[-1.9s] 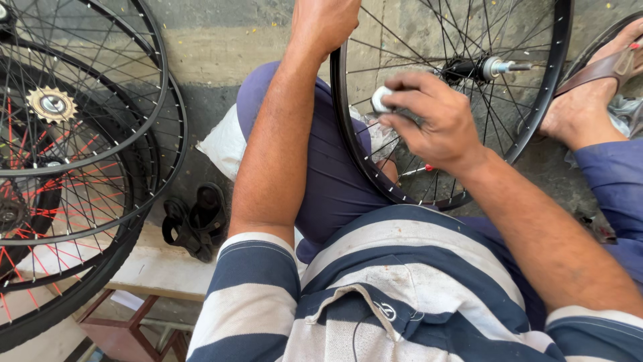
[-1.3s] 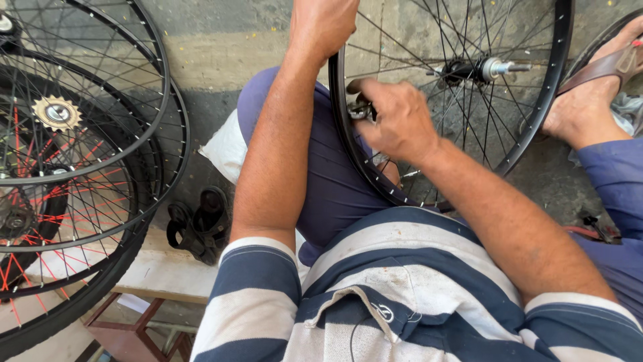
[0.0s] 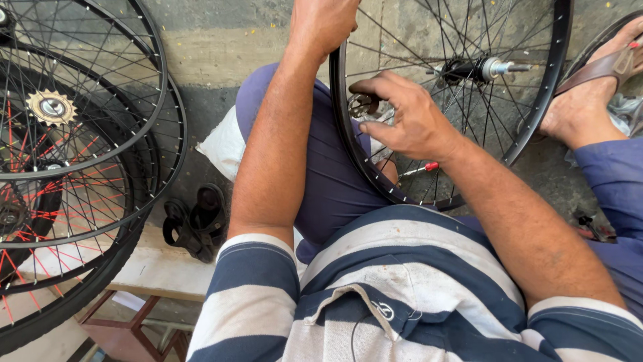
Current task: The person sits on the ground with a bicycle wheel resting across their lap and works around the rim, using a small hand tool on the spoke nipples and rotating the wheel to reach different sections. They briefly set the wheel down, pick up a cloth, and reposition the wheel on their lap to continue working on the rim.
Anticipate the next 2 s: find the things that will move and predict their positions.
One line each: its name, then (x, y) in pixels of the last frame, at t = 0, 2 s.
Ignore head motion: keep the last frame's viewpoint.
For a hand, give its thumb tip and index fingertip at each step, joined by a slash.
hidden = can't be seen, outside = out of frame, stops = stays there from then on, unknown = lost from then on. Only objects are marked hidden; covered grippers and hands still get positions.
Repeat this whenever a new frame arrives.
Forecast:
small round metal spoke wrench: (362, 105) (366, 119)
left hand: (351, 17)/(350, 6) outside/(342, 6)
right hand: (362, 129)/(351, 91) (364, 130)/(364, 103)

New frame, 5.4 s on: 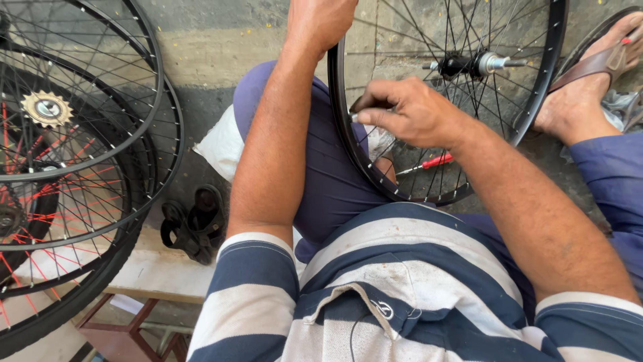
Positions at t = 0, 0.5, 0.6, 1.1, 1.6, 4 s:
small round metal spoke wrench: (359, 117) (379, 125) (380, 105) (367, 115) (360, 114) (360, 117)
right hand: (362, 125)/(365, 118) (384, 142)/(388, 124) (374, 126)/(380, 109) (365, 126)/(365, 105) (366, 131)/(362, 98) (361, 122)/(362, 110)

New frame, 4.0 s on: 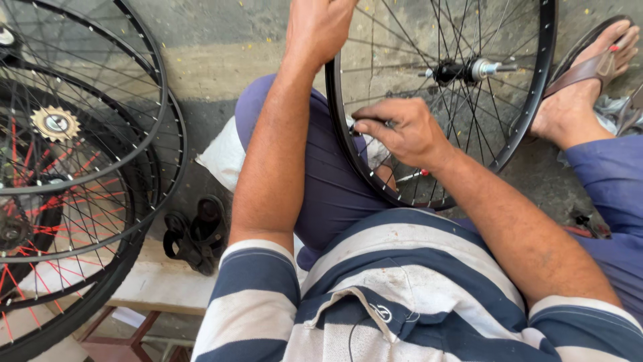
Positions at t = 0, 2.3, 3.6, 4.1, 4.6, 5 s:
black spoked bicycle wheel: (444, 72) hidden (442, 70) (439, 75) (448, 72) (466, 59)
small round metal spoke wrench: (359, 127) (362, 131) hidden hidden hidden (346, 15)
right hand: (360, 131)/(360, 119) (366, 145)/(370, 128) (383, 155)/(387, 124) (364, 195)/(363, 155) (367, 195)/(366, 152) (412, 84)/(398, 62)

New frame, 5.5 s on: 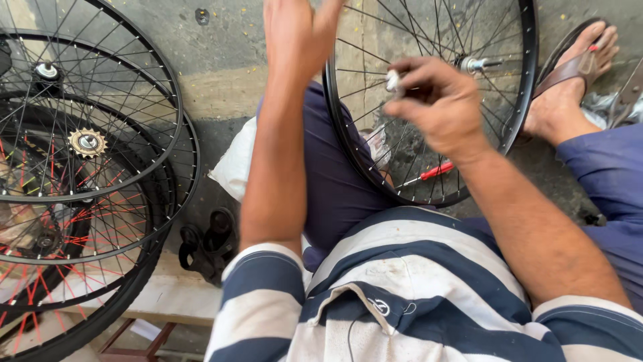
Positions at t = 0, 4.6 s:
black spoked bicycle wheel: (434, 60) (436, 84)
small round metal spoke wrench: (394, 82) (354, 123)
left hand: outside/(318, 5) (349, 18)/(342, 25)
right hand: (389, 110)/(401, 87) (356, 125)/(355, 114)

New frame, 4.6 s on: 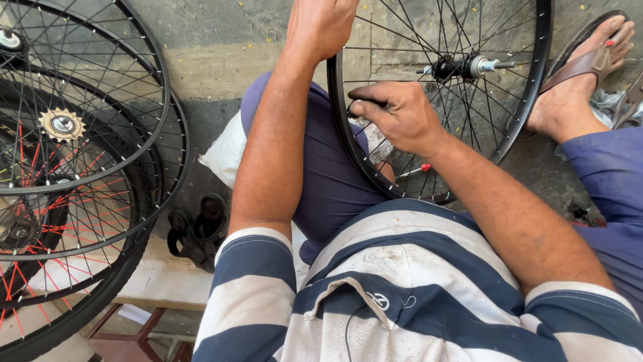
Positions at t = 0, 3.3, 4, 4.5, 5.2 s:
right hand: (359, 111)/(358, 100) (355, 121)/(357, 107) (361, 127)/(361, 100) stops

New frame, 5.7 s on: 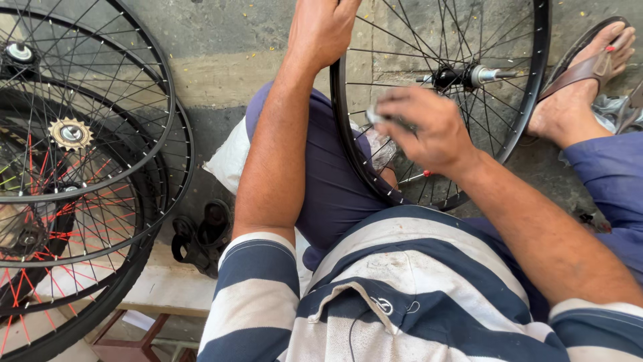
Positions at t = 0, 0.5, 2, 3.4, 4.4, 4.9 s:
black spoked bicycle wheel: (442, 77) (439, 75) (441, 76) outside (423, 70) (425, 75)
small round metal spoke wrench: (376, 114) (363, 116) (360, 116) outside (383, 72) (368, 116)
left hand: outside outside outside/(340, 1) (389, 53)/outside (344, 76)/(305, 39) (334, 1)/(315, 4)
right hand: (375, 133)/(376, 119) (363, 116)/(358, 103) (354, 126)/(352, 105) outside (379, 84)/(392, 68) (369, 131)/(373, 114)

